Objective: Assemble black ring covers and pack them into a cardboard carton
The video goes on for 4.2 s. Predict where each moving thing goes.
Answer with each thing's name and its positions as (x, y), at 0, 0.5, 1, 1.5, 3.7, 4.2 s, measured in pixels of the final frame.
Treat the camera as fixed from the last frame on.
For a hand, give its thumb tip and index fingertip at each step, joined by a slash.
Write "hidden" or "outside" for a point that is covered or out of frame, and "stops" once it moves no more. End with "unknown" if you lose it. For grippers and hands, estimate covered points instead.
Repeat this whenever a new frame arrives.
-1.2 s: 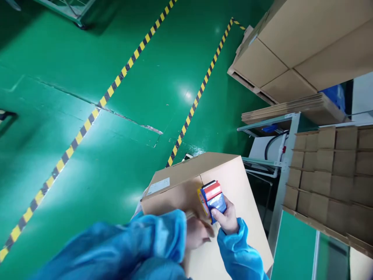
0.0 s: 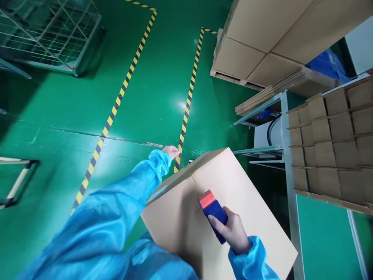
orange and blue tape dispenser: (213, 215) (215, 214) (213, 210) outside outside outside
left hand: (181, 152)/(179, 154) (188, 165)/(184, 159) (199, 162)/(196, 156) (211, 174)/(206, 160) unknown
right hand: (209, 217)/(218, 222) (210, 215)/(218, 220) (209, 213)/(215, 214) outside outside outside

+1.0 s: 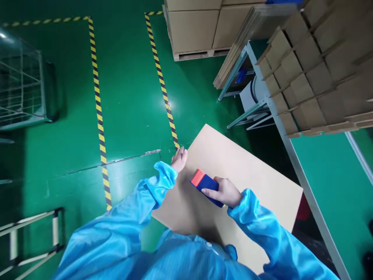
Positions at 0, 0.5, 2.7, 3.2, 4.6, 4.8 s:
orange and blue tape dispenser: (206, 187) (287, 236) (294, 263) outside (304, 258) outside
left hand: (185, 151)/(183, 146) (197, 157)/(188, 146) unknown
right hand: (202, 191)/(211, 189) (286, 244)/(283, 236) (294, 263)/(289, 266) outside/(329, 279) (306, 258)/(296, 260) outside

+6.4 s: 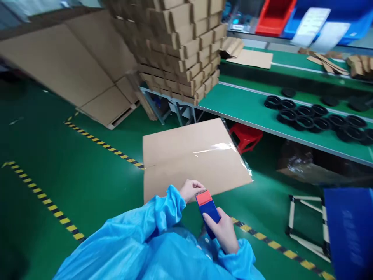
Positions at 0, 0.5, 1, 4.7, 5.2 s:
orange and blue tape dispenser: (208, 211) (145, 214) hidden (220, 101) (220, 101)
left hand: (207, 187)/(203, 189) (142, 126)/(141, 127) unknown
right hand: (205, 215)/(208, 216) (130, 207)/(141, 195) unknown

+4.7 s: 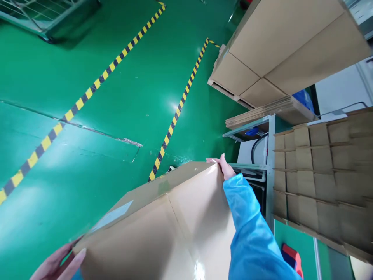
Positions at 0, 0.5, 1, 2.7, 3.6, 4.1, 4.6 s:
right hand: (220, 155)/(208, 162) (225, 155)/(217, 161) (207, 151)/(200, 163) (183, 277)/(177, 272) outside outside outside

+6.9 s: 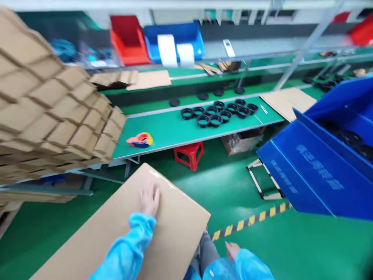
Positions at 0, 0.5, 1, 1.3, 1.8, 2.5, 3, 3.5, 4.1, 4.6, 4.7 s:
round black louvered cover: (174, 102) (174, 102) (174, 102) (174, 102) (174, 102) (166, 101) (193, 95) (202, 92) (203, 94) (199, 107) (199, 110)

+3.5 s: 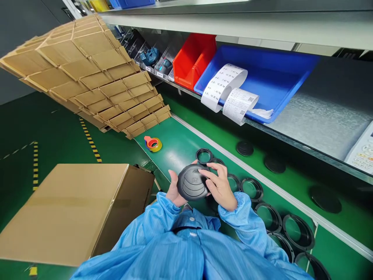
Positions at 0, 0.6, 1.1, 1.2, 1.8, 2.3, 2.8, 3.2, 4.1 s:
round black louvered cover: (193, 182) (194, 183) (192, 183) (192, 184) (203, 155) (195, 151) (200, 152) stops
round black louvered cover: (245, 148) (245, 148) (245, 148) (245, 148) (245, 148) (245, 148) (232, 143) (190, 163) (191, 180)
left hand: (172, 169)/(196, 162) (176, 168)/(198, 165) (183, 168)/(198, 171) (186, 169)/(201, 173) (186, 162)/(190, 164) (179, 163)/(181, 161) (183, 161)/(184, 159) (179, 152)/(190, 149) (173, 169)/(193, 167)
right hand: (207, 180)/(199, 172) (209, 176)/(196, 175) (189, 198)/(190, 177) (186, 201)/(190, 174) (195, 162)/(201, 146) (187, 148)/(191, 139) (231, 135)/(234, 138) (197, 163)/(201, 156) (203, 179)/(195, 171)

